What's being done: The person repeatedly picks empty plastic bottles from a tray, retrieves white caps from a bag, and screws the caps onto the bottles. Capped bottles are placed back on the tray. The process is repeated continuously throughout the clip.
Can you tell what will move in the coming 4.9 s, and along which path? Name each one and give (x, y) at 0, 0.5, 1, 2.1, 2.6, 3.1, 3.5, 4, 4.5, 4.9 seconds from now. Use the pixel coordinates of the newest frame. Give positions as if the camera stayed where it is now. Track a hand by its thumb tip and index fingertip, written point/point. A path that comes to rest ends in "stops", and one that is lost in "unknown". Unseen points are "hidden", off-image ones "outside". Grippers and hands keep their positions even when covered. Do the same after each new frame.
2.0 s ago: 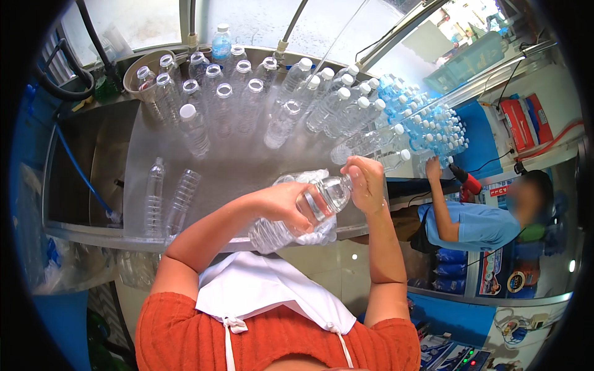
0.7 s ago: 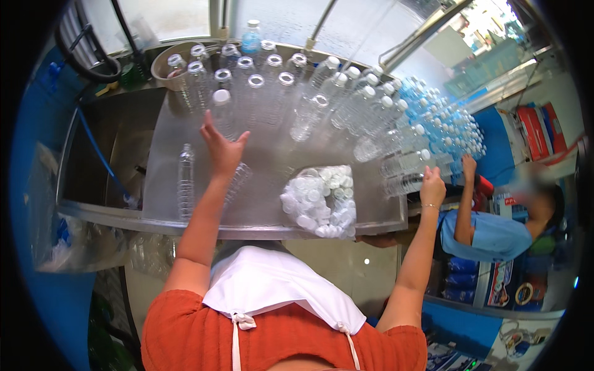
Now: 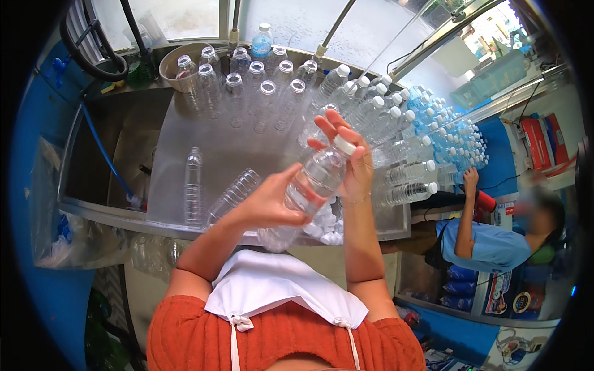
clear water bottle with white cap: (309, 192) (312, 225) (328, 225) (414, 214) (411, 220) stops
clear ribbed plastic bottle: (193, 185) (193, 185) (193, 185) (193, 185) (190, 174) (217, 112) (215, 108) stops
clear ribbed plastic bottle: (234, 196) (234, 196) (234, 196) (234, 196) (237, 199) (264, 125) (245, 109) (241, 112) stops
left hand: (306, 213)/(314, 181) (303, 231)/(332, 228) (325, 237)/(329, 215) (279, 206)/(282, 186) (205, 186)/(179, 163) (231, 128)/(203, 107) (231, 131)/(201, 112) (301, 205)/(300, 186) (315, 208)/(316, 180) (305, 202)/(301, 182)
right hand: (361, 148)/(335, 125) (367, 181)/(356, 176) (374, 185)/(365, 191) (423, 192)/(434, 182) (260, 186)/(249, 163) (244, 144)/(265, 127) (236, 133)/(259, 119) (333, 200)/(334, 195) (331, 211)/(334, 204) (337, 205)/(339, 201)

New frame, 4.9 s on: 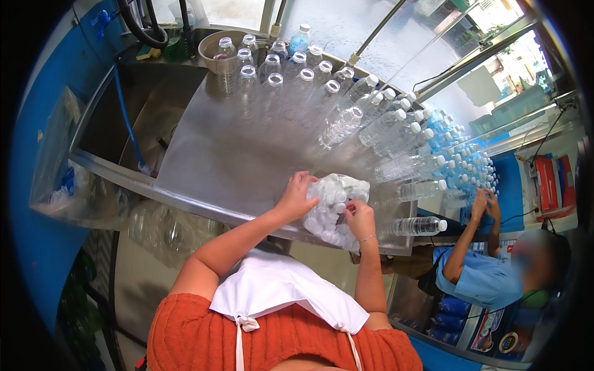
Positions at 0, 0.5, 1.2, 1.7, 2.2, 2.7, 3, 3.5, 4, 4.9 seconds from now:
clear ribbed plastic bottle: (270, 99) (270, 99) (270, 99) (270, 99) (270, 99) (270, 99) (270, 99) (270, 99) (272, 96) (303, 157)
clear plastic water bottle: (340, 127) (340, 127) (340, 127) (346, 123) (336, 121) (351, 123) (309, 128) (236, 113) stops
clear ribbed plastic bottle: (320, 104) (320, 104) (320, 104) (320, 104) (320, 104) (320, 104) (320, 104) (342, 127) (348, 116) (342, 127)
white bottle cap: (351, 208) (355, 205) (350, 169) (347, 148) (344, 133) (370, 109) (321, 117) (240, 101) (234, 93) (234, 93)
left hand: (315, 200)/(315, 180) (294, 205)/(295, 192) (310, 168)/(311, 147) (344, 143)/(333, 114) (328, 146)/(320, 116) (338, 147)/(336, 118) (308, 151)/(298, 121) (249, 131)/(226, 110) (280, 118)/(274, 86) (308, 155)/(312, 113)
right hand: (345, 210)/(348, 206) (352, 208)/(358, 206) (347, 140)/(354, 130) (345, 146)/(344, 142) (348, 132)/(343, 124) (372, 117)/(377, 104) (336, 109)/(342, 95) (341, 130)/(361, 114) (349, 121)/(366, 106) (334, 127)/(363, 110)

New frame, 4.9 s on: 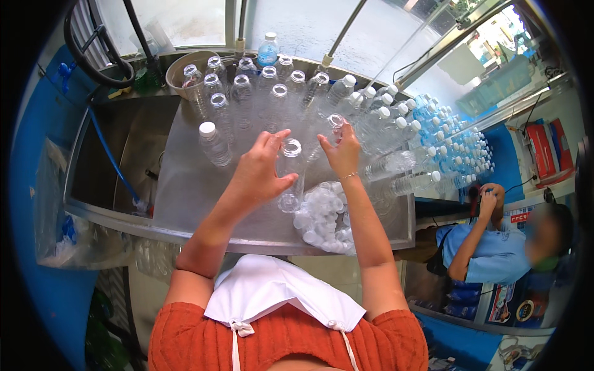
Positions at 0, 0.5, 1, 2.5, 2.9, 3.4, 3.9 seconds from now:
clear ribbed plastic bottle: (291, 175) (322, 137) stops
clear ribbed plastic bottle: (325, 139) (404, 204) (396, 185) (408, 194) (401, 170) (394, 166) (394, 166)
clear plastic water bottle: (392, 164) (398, 164) (392, 160) (353, 145) (353, 145) (353, 145) (358, 154)
white bottle cap: hidden hidden hidden (377, 166) (377, 161) (377, 151) (377, 138)
left hand: (294, 177)/(290, 133) (386, 179)/(387, 150) (379, 174)/(381, 148) (377, 166)/(378, 168) (382, 164)/(388, 158) (374, 144)/(383, 130) (357, 177)/(351, 141)
right hand: (317, 137)/(344, 114) (399, 192)/(421, 184) (393, 181)/(414, 173) (405, 172)/(390, 173) (394, 165)/(411, 157) (393, 155)/(415, 150) (373, 136)/(377, 127)

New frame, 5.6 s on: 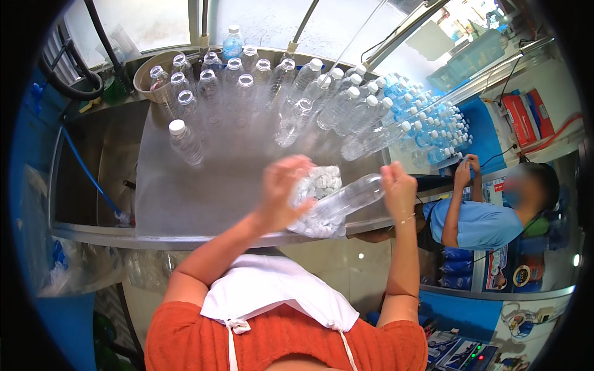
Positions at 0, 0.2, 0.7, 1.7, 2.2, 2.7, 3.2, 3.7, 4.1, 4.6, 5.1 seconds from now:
clear plastic water bottle: (187, 143) (187, 143) (230, 159) (321, 204) (314, 227) (342, 201) (390, 179) hidden hidden hidden hidden
clear plastic water bottle: (348, 199) (392, 166) (394, 155) stops
large clear plastic sack: (148, 268) (148, 268) (148, 268) (148, 268) (148, 268) (148, 268) (148, 268) (148, 268) (154, 270) (167, 266) (168, 264)
white bottle cap: (176, 126) (176, 126) (237, 135) (356, 180) (365, 191) (372, 186) hidden hidden hidden hidden hidden
left hand: (308, 199)/(309, 168) (207, 151)/(165, 144) (239, 176)/(220, 156) (314, 235)/(314, 200) (309, 238)/(333, 230) (335, 222)/(330, 198) (367, 208)/(372, 181) (233, 269)/(240, 267) (182, 282)/(182, 279) (156, 277)/(152, 278) (168, 274)/(164, 272)
right hand: (384, 167)/(387, 176) (412, 146)/(417, 153) (376, 144)/(384, 132) (351, 178)/(350, 177) (370, 181)/(355, 180) (369, 168)/(367, 178) (409, 163)/(414, 167) (351, 189)/(354, 168) (192, 285)/(190, 284) (183, 268)/(180, 267) (188, 262)/(185, 262)

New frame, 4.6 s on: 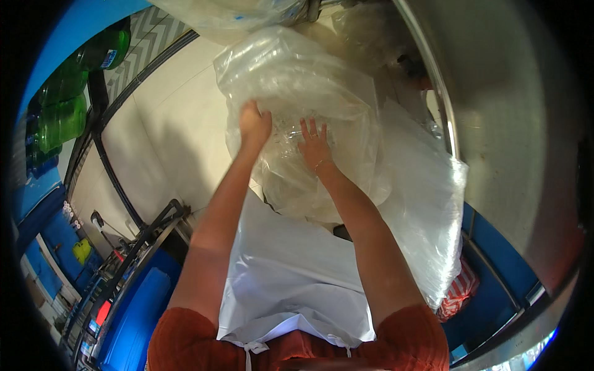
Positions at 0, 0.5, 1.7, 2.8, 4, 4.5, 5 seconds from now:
large clear plastic sack: (302, 125) (303, 123) (303, 123) (396, 208) stops
left hand: (267, 112)/(258, 101) (285, 134)/(287, 123) (311, 164)/(306, 159) unknown
right hand: (305, 149)/(303, 141) (319, 153)/(313, 145) (334, 188)/(336, 147) (502, 349)/(514, 348) (501, 346)/(499, 345) (525, 324)/(532, 314) unknown

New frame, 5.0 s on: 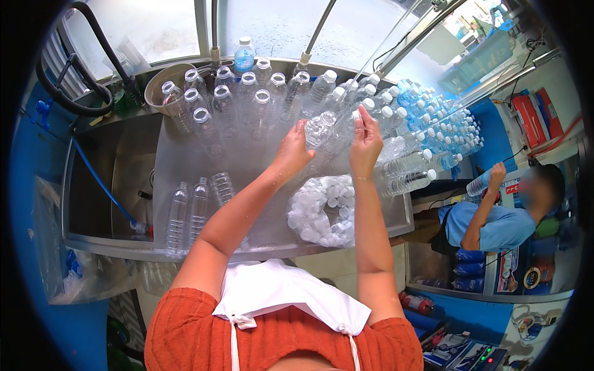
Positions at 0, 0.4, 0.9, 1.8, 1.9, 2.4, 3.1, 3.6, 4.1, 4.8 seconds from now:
clear ribbed plastic bottle: (316, 131) (302, 137) (250, 132) stops
clear ribbed plastic bottle: (392, 148) (392, 148) (392, 148) (392, 148) (392, 148) (392, 148) (392, 148) (379, 147) (350, 134) (345, 138)
clear ribbed plastic bottle: (343, 134) (343, 134) (316, 139) (309, 133) (304, 154) (305, 159) (388, 185) (390, 173) (383, 147) (373, 163)
clear ribbed plastic bottle: (226, 198) (226, 198) (226, 198) (259, 204) (254, 196) (236, 188) (307, 136) stops
white bottle cap: (356, 114) (313, 114) (250, 117) stops
left hand: (312, 151)/(301, 120) (303, 157)/(292, 128) (261, 146)/(236, 125) (255, 221)/(258, 190) (256, 217)/(248, 179) (240, 202)/(218, 173) (363, 167)/(359, 145) (366, 166)/(361, 138) (342, 152)/(332, 129) (328, 206)/(330, 203)
right hand: (356, 119)/(360, 107) (303, 134)/(307, 115) (319, 136)/(339, 116) (319, 128)/(332, 109) (322, 129)/(322, 120) (323, 136)/(325, 126) (382, 173)/(400, 161) (386, 163)/(405, 154) (380, 147)/(395, 134) (392, 146)/(391, 141)

